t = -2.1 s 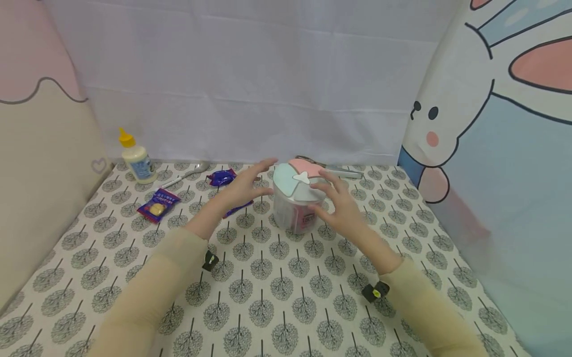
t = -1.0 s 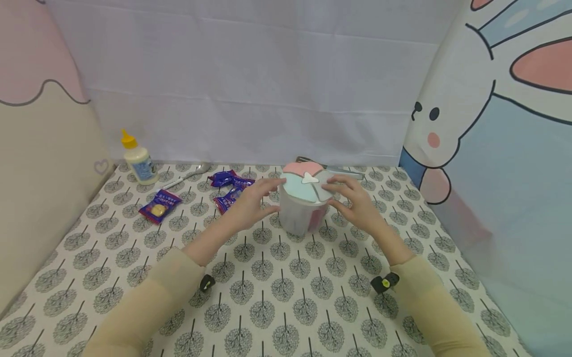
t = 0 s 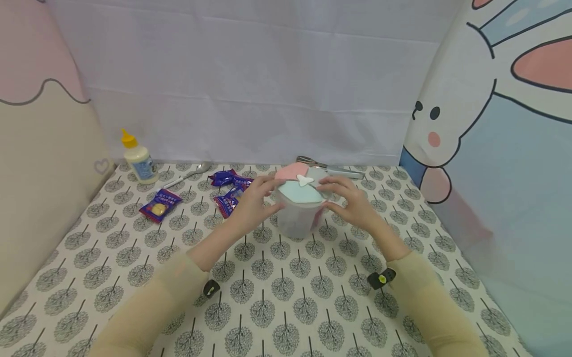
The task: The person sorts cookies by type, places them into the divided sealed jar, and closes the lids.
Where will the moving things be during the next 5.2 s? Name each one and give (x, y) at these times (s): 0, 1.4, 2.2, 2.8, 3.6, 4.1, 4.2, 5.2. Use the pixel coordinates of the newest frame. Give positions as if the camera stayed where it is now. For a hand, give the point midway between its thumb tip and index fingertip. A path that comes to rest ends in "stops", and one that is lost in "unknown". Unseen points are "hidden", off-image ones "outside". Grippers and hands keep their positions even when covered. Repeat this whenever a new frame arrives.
left hand: (282, 194) (276, 199) (280, 195) (279, 191) (282, 191) (283, 191) (283, 191) (233, 186)
right hand: (319, 198) (318, 200) (316, 195) (313, 195) (313, 196) (317, 180) (318, 177) (319, 174)

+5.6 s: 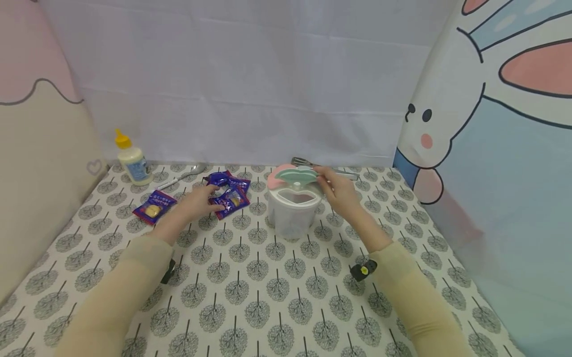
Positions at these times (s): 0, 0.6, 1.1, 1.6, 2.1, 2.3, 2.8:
purple cookie packet: (229, 202) (229, 195) (245, 188) (288, 175) (293, 189) (294, 192) (292, 218)
left hand: (220, 198) (219, 190) (230, 172) (275, 161) (295, 178) (294, 185) (275, 186)

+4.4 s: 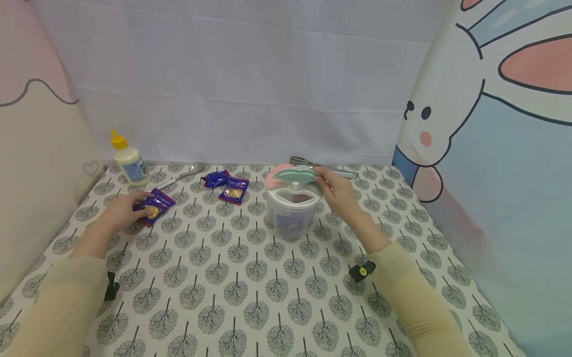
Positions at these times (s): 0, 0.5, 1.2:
purple cookie packet: (154, 206) (169, 189) (230, 170)
left hand: (152, 203) (168, 187) (223, 171)

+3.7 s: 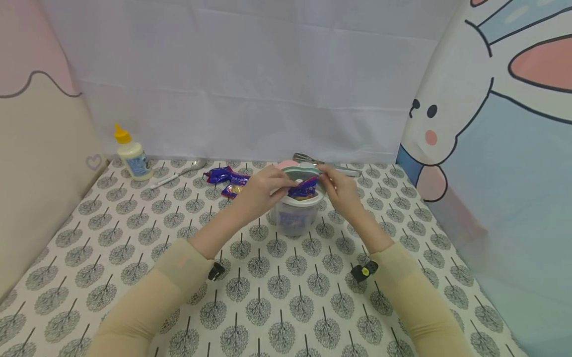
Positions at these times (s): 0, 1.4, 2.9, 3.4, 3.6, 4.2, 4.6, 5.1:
purple cookie packet: (303, 190) (298, 208) (298, 208) (298, 208) (298, 208) hidden hidden hidden
purple cookie packet: (236, 186) (238, 186) (235, 192) (244, 182) (256, 178) (298, 173) (303, 179) (303, 195)
left hand: (292, 188) (240, 177) (234, 187) (241, 177) (253, 173) (295, 171) (300, 176) (299, 195)

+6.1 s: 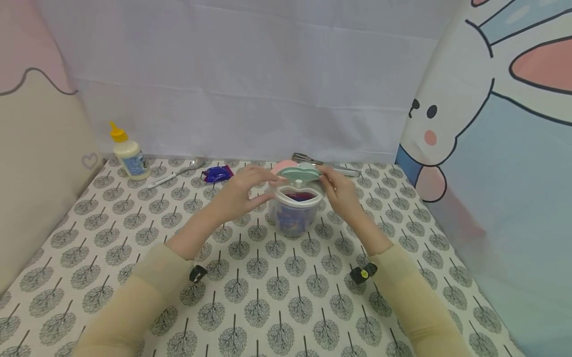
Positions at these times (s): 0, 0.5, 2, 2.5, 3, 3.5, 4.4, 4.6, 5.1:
purple cookie packet: (218, 175) (218, 175) (223, 186) (228, 175) (242, 170) (284, 170) (298, 190) (299, 193) (300, 199)
left hand: (275, 188) (236, 173) (218, 188) (225, 173) (240, 166) (276, 167) (291, 191) (293, 195) (290, 208)

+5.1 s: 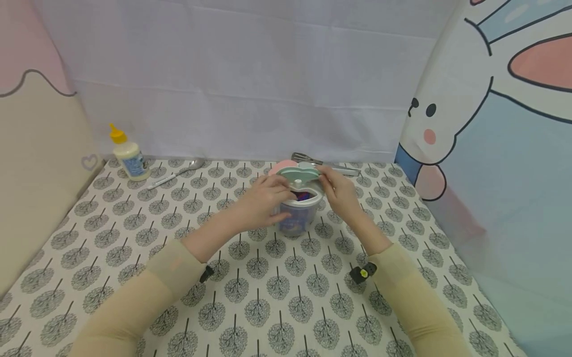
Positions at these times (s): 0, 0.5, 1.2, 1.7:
left hand: (290, 208) (281, 183) (280, 199) (279, 200)
right hand: (315, 173) (316, 179) (307, 201) (307, 202)

